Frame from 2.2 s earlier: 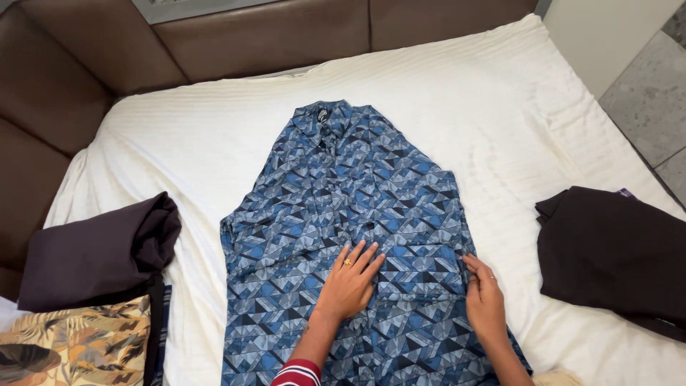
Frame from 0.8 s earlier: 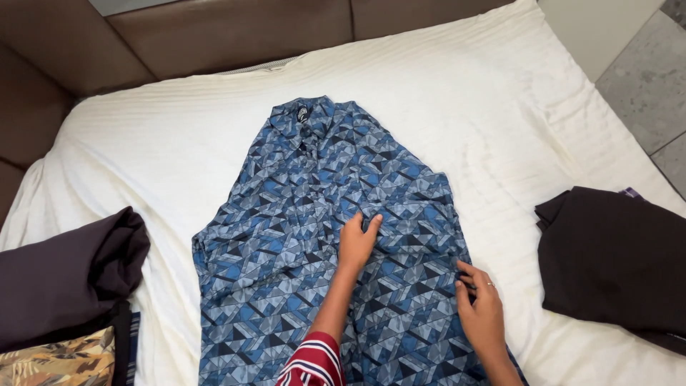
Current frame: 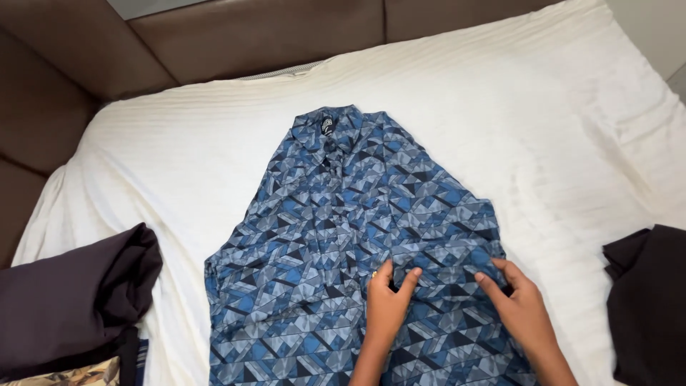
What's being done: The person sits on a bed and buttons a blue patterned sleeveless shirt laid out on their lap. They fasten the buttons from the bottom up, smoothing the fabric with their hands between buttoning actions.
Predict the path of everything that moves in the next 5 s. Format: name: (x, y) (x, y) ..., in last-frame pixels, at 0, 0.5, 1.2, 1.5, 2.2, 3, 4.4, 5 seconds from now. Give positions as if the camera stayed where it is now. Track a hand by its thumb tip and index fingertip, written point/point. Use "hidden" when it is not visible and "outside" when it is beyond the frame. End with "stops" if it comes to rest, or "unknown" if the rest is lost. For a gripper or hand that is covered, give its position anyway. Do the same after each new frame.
blue geometric patterned shirt: (357, 307) (355, 312) (352, 307) (357, 310) (358, 316) outside outside outside
left hand: (415, 268)/(399, 279) (401, 234)/(397, 234) (428, 241)/(414, 211) (445, 287)/(430, 250) outside outside outside outside
right hand: (478, 278)/(485, 266) (492, 270)/(509, 236) (488, 273)/(494, 244) (448, 296)/(447, 272) outside/(436, 356) outside outside outside

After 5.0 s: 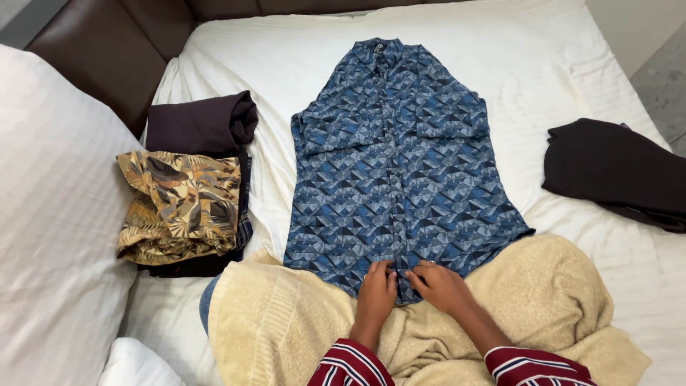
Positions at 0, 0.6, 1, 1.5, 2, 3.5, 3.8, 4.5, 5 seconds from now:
left hand: (393, 272)/(391, 263) (386, 244)/(390, 234) (398, 244)/(400, 239) (401, 240)/(399, 239) (399, 234)/(398, 239) (399, 244)/(389, 235) (400, 244)/(386, 236) (399, 246)/(387, 242) (399, 247)/(388, 242)
right hand: (409, 275)/(417, 280) (397, 242)/(407, 235) (411, 240)/(414, 239) (407, 240)/(406, 241) (412, 238)/(405, 239) (407, 240)/(407, 241) (404, 241)/(407, 242) stops

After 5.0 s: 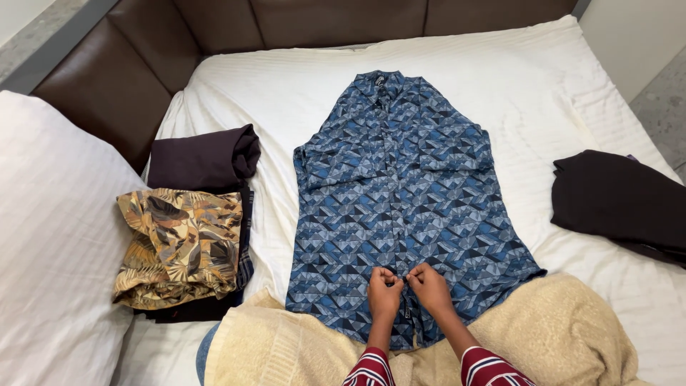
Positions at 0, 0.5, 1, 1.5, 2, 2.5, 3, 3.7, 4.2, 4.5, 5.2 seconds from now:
left hand: (401, 281)/(389, 277) (402, 279)/(393, 278) (403, 280)/(394, 280) (403, 280)/(396, 281) (402, 281)/(397, 281) (346, 305)/(341, 297) (302, 291)/(289, 283) (288, 280)/(284, 272) (363, 300)/(351, 282) (395, 341)/(379, 336) (394, 287)/(385, 265)
right hand: (408, 276)/(414, 275) (408, 284)/(409, 273) (409, 280)/(409, 274) (410, 278)/(410, 275) (415, 277)/(409, 278) (459, 301)/(457, 296) (505, 268)/(519, 247) (530, 269)/(527, 262) (471, 288)/(465, 267) (415, 329)/(415, 317) (411, 312)/(402, 277)

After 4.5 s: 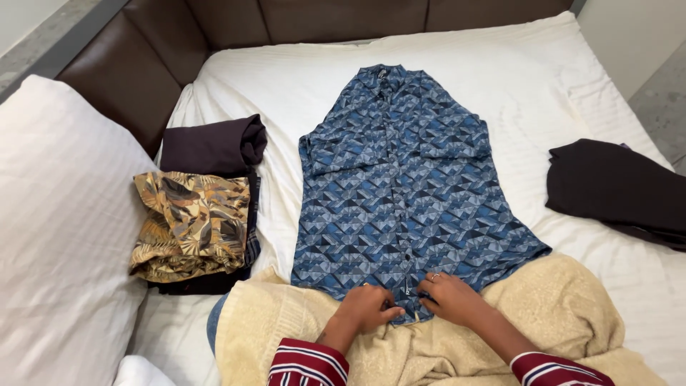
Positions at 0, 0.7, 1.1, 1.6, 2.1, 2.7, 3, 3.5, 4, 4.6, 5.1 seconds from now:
left hand: (404, 313)/(388, 309) (402, 265)/(394, 244) (401, 249)/(393, 230) (394, 227)/(398, 218) (398, 218)/(398, 214) (399, 215)/(397, 216) (398, 217)/(396, 218) (398, 215)/(398, 216) (395, 216)/(396, 215) (396, 215)/(393, 215) (395, 221)/(392, 219)
right hand: (422, 303)/(422, 293) (419, 288)/(410, 255) (416, 261)/(413, 255) (403, 232)/(409, 221) (408, 227)/(407, 225) (408, 223)/(403, 221) (408, 223)/(404, 220) (409, 224)/(405, 221) (410, 223)/(403, 221) (408, 225)/(402, 223) (404, 229)/(403, 225)

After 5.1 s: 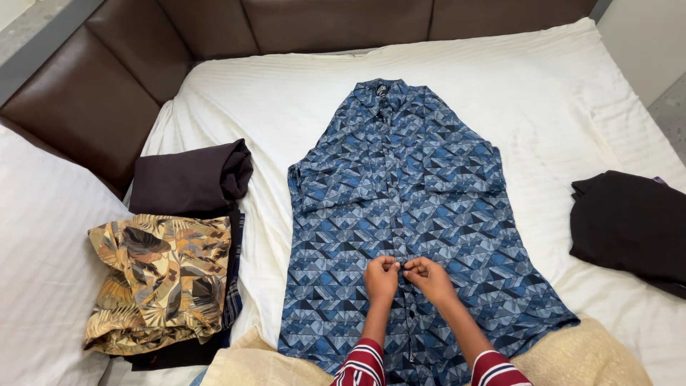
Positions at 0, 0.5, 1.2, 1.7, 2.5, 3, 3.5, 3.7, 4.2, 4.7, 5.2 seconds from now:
left hand: (396, 264)/(393, 261) (399, 265)/(395, 262) (399, 264)/(395, 263) (405, 300)/(399, 272) (409, 336)/(390, 304) (409, 337)/(401, 307) (372, 327)/(341, 291) (316, 322)/(291, 302) (291, 285)/(279, 284) (316, 301)/(293, 281) (375, 304)/(364, 265)
right hand: (406, 273)/(405, 268) (407, 264)/(407, 272) (407, 272)/(407, 266) (416, 306)/(413, 285) (415, 340)/(420, 304) (419, 341)/(427, 306) (447, 330)/(457, 294) (506, 305)/(527, 291) (537, 284)/(537, 267) (530, 285)/(536, 267) (492, 277)/(489, 266)

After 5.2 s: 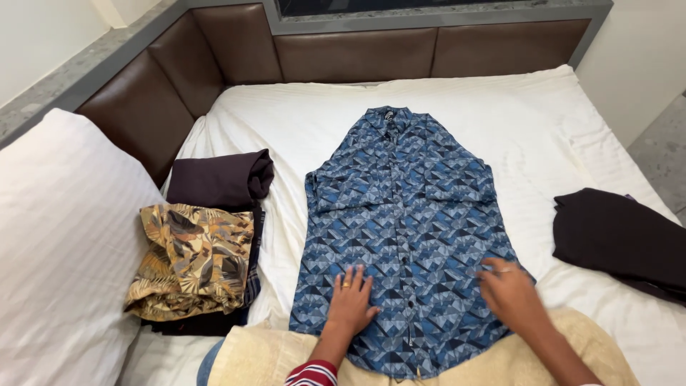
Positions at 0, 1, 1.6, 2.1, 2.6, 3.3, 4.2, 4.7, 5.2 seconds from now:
left hand: (377, 312)/(368, 276) (389, 229)/(397, 225) (398, 228)/(395, 227) (397, 230)/(397, 233) (401, 223)/(397, 229) (395, 234)/(391, 231) (394, 235)/(390, 233) (394, 235)/(387, 229) (357, 237)/(344, 218)
right hand: (484, 285)/(481, 274) (396, 232)/(405, 229) (405, 230)/(407, 232) (404, 230)/(403, 233) (405, 234)/(402, 235) (402, 233)/(402, 237) (402, 237)/(401, 235) (400, 247)/(399, 226) (427, 246)/(426, 226)

